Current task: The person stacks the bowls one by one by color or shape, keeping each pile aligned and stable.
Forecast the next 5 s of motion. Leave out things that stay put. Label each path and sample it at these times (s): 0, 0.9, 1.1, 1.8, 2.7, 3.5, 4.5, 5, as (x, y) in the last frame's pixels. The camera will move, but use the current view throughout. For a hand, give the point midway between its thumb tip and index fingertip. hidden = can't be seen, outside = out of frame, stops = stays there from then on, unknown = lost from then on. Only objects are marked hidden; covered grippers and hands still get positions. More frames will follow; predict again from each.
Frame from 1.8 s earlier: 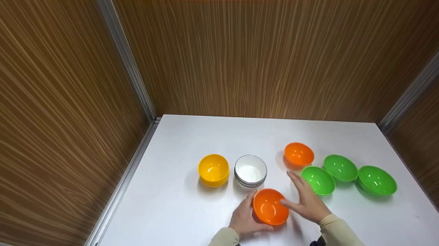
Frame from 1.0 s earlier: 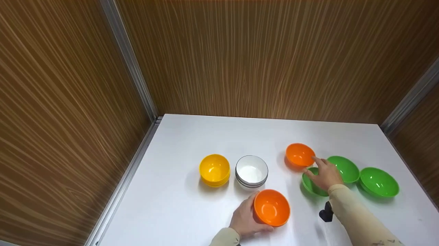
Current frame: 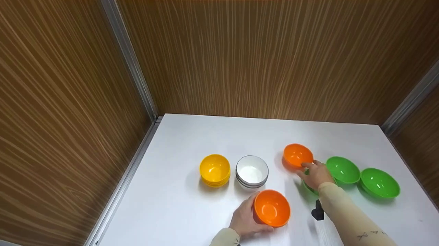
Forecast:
orange plastic bowl: (298, 156) (283, 168) (282, 170) (281, 169) (281, 170) (286, 169) (281, 192) (275, 204)
orange plastic bowl: (272, 208) (272, 209) (272, 208) (272, 208) (272, 208) (272, 208) (270, 213) (269, 218)
right hand: (302, 167) (293, 177) (292, 177) (286, 166) (286, 168) (291, 167) (285, 192) (279, 203)

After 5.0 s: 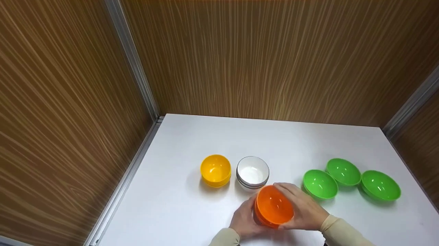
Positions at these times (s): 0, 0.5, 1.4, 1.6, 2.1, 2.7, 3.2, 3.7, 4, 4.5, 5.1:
orange plastic bowl: (275, 205) (274, 208) (273, 208) (273, 208) (273, 207) (275, 204) (283, 190) (287, 181) (287, 177) stops
right hand: (280, 203) (278, 207) (279, 207) (282, 205) (283, 208) (284, 207) (290, 195) (292, 185) (293, 182) stops

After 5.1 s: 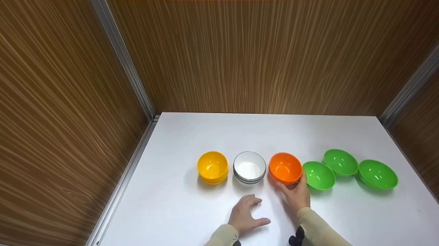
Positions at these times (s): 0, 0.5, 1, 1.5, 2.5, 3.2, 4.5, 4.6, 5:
green plastic bowl: (319, 176) (319, 176) (319, 176) (318, 176) (317, 187) (303, 199) (270, 207) stops
left hand: (269, 207) (269, 208) (266, 205) (257, 201) (257, 204) (260, 207) (268, 206) stops
right hand: (293, 172) (296, 174) (331, 181) (334, 176) (336, 185) (320, 194) (284, 198) stops

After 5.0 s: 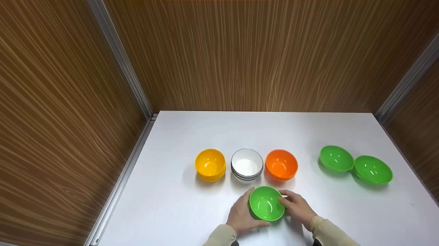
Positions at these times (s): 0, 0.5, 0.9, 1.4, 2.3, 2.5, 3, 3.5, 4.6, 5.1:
green plastic bowl: (373, 170) (373, 170) (373, 170) (373, 170) (372, 170) (372, 170) (371, 174) (366, 181) (331, 179) (322, 178)
right hand: (280, 193) (280, 193) (290, 188) (323, 174) (370, 178) (370, 179) (374, 182) (368, 186) (336, 183) (326, 176)

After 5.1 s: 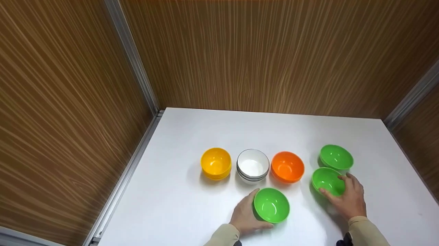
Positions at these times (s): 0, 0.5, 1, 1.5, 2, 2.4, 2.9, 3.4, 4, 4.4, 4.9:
green plastic bowl: (272, 206) (272, 206) (272, 206) (272, 206) (272, 206) (272, 206) (272, 206) (270, 208) (266, 216) (263, 217) hidden
green plastic bowl: (329, 182) (326, 182) (327, 182) (331, 180) (332, 176) (321, 175) (304, 179) (287, 186) (274, 197) (272, 201) (272, 203)
right hand: (332, 181) (329, 180) (329, 179) (333, 177) (334, 173) (323, 172) (306, 178) (289, 186) (277, 197) (275, 201) (274, 203)

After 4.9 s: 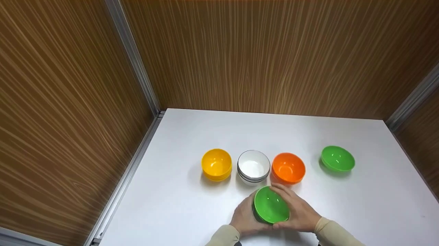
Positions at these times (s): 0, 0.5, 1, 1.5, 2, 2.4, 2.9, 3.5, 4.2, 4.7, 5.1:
green plastic bowl: (338, 159) (338, 159) (338, 159) (338, 159) (338, 159) (338, 159) (338, 158) (336, 163) (331, 175) stops
right hand: (275, 205) (275, 205) (276, 201) (295, 174) (325, 162) (339, 166) (341, 170) (341, 172) (346, 177) (335, 170) (331, 171)

